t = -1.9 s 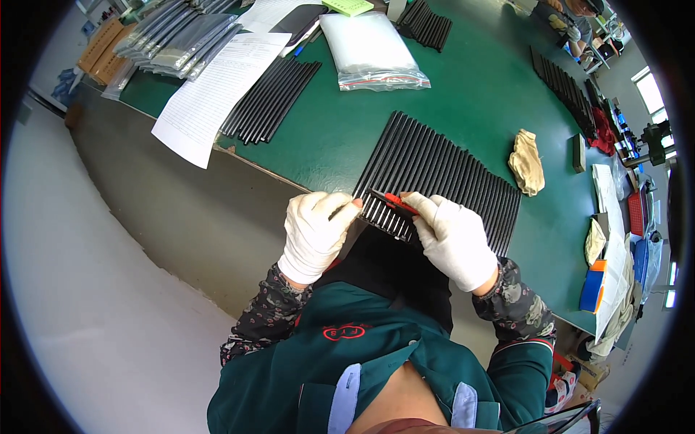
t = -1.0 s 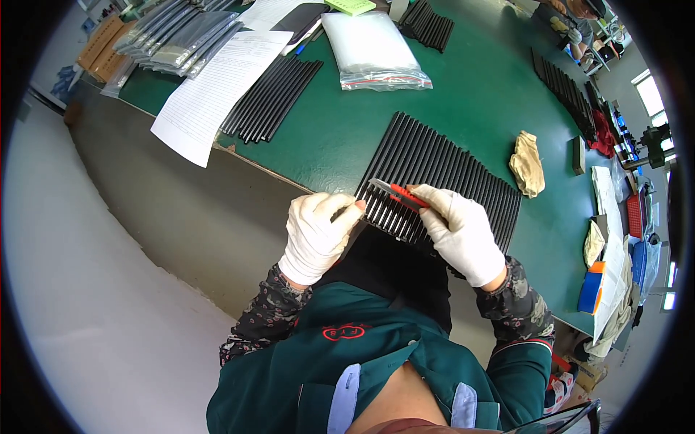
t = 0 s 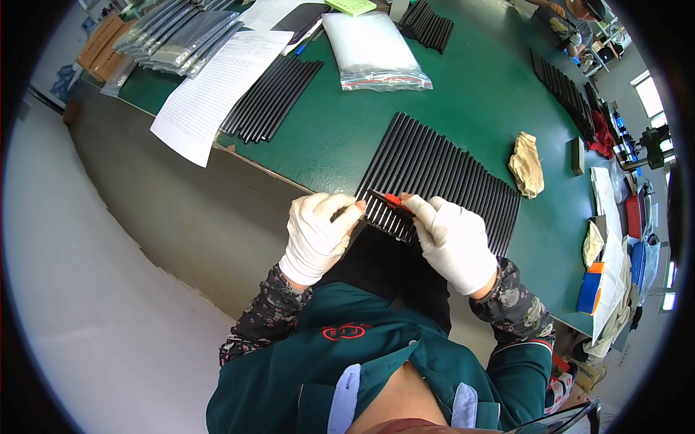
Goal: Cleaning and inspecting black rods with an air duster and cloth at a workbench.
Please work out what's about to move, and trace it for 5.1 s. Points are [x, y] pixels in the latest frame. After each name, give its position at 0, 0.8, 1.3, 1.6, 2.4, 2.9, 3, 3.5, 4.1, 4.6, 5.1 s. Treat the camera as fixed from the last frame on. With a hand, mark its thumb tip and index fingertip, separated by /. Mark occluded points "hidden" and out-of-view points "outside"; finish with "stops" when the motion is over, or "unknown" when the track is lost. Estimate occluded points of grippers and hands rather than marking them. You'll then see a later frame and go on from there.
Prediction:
red utility knife: [403, 205] [397, 206] [395, 205] [399, 210] [404, 207] [403, 211] [404, 208] [403, 207] [465, 207] [512, 214] [560, 238]
row of black rods: [441, 181] [441, 181] [441, 181] [441, 181] [441, 181] [441, 181] [441, 181] [441, 181] [436, 195] [439, 200] [443, 202]
right hand: [418, 219]/[408, 201] [432, 227]/[405, 200] [426, 226]/[401, 198] [421, 226]/[402, 201] [420, 223]/[407, 201] [418, 229]/[403, 206] [420, 226]/[405, 203] [421, 224]/[406, 202] [472, 227]/[467, 201] [515, 236]/[516, 211] [556, 254]/[565, 237]

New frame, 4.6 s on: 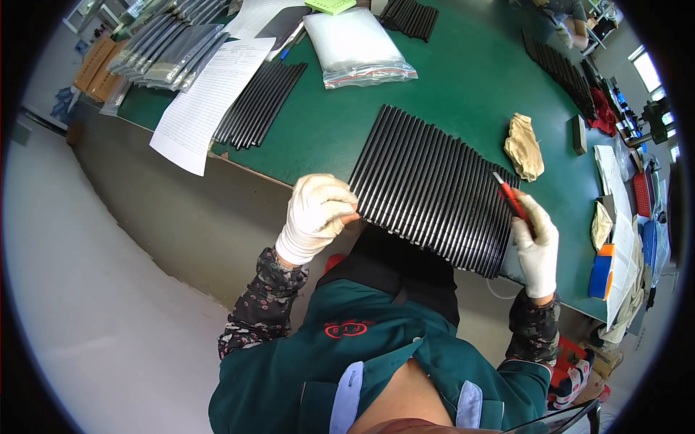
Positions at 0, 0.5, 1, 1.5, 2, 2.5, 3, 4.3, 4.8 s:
red utility knife: [513, 200] [567, 222] [561, 222] [563, 230] stops
row of black rods: [432, 190] [437, 192] [443, 196] [436, 185] [430, 196] [438, 171] [439, 164] [447, 169] [433, 185]
left hand: [362, 220]/[351, 210] [373, 226]/[376, 158] [375, 217]/[370, 147] [384, 250]/[409, 205] [383, 237]/[401, 229] [381, 244]/[399, 235] [383, 244]/[408, 233] [375, 252]/[409, 235] [400, 153]/[429, 132]
right hand: [518, 222]/[517, 196] [564, 239]/[573, 220] [559, 237]/[566, 221] [444, 274]/[439, 223] [427, 183]/[427, 131] [408, 228]/[387, 170] [386, 203]/[369, 145] [415, 215]/[392, 145] [413, 300]/[384, 239]

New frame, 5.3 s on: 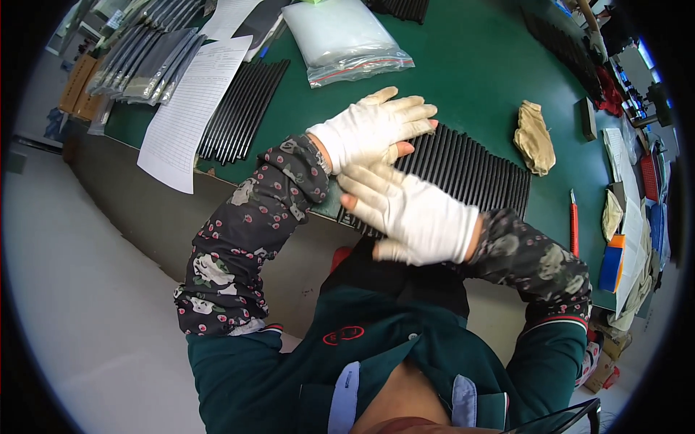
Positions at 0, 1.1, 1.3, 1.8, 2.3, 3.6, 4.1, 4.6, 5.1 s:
row of black rods: [440, 177] [437, 194] [435, 193] [431, 187] [429, 186] [441, 197] [436, 201] [449, 213] [435, 209]
left hand: [402, 147]/[433, 125] [411, 184]/[440, 145] [406, 172]/[436, 132] [405, 163]/[436, 137] [400, 160]/[434, 135] [431, 170]/[467, 148] [432, 168]/[467, 148] [473, 211]/[506, 169] [476, 204]/[508, 176]
right hand: [371, 272]/[344, 212] [395, 328]/[366, 287] [396, 311]/[364, 264] [369, 294]/[333, 237] [372, 310]/[333, 252] [413, 309]/[382, 259] [388, 325]/[353, 286] [437, 353]/[416, 306] [468, 315]/[462, 268]

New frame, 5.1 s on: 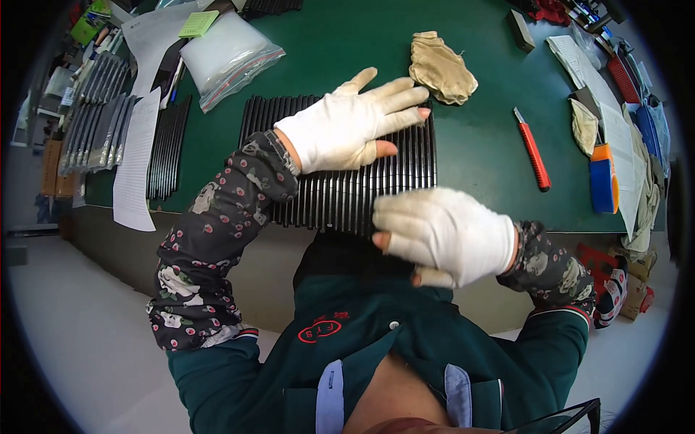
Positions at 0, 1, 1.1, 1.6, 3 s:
row of black rods: [339, 179] [335, 182] [337, 159] [344, 161] [336, 157]
left hand: [395, 160]/[423, 118] [390, 162]/[422, 120] [383, 239]/[422, 181] [403, 277]/[432, 207] [412, 277]/[449, 251]
right hand: [413, 281]/[380, 232] [424, 277]/[397, 218] [465, 226]/[463, 170] [449, 246]/[454, 204] [369, 234]/[323, 188]

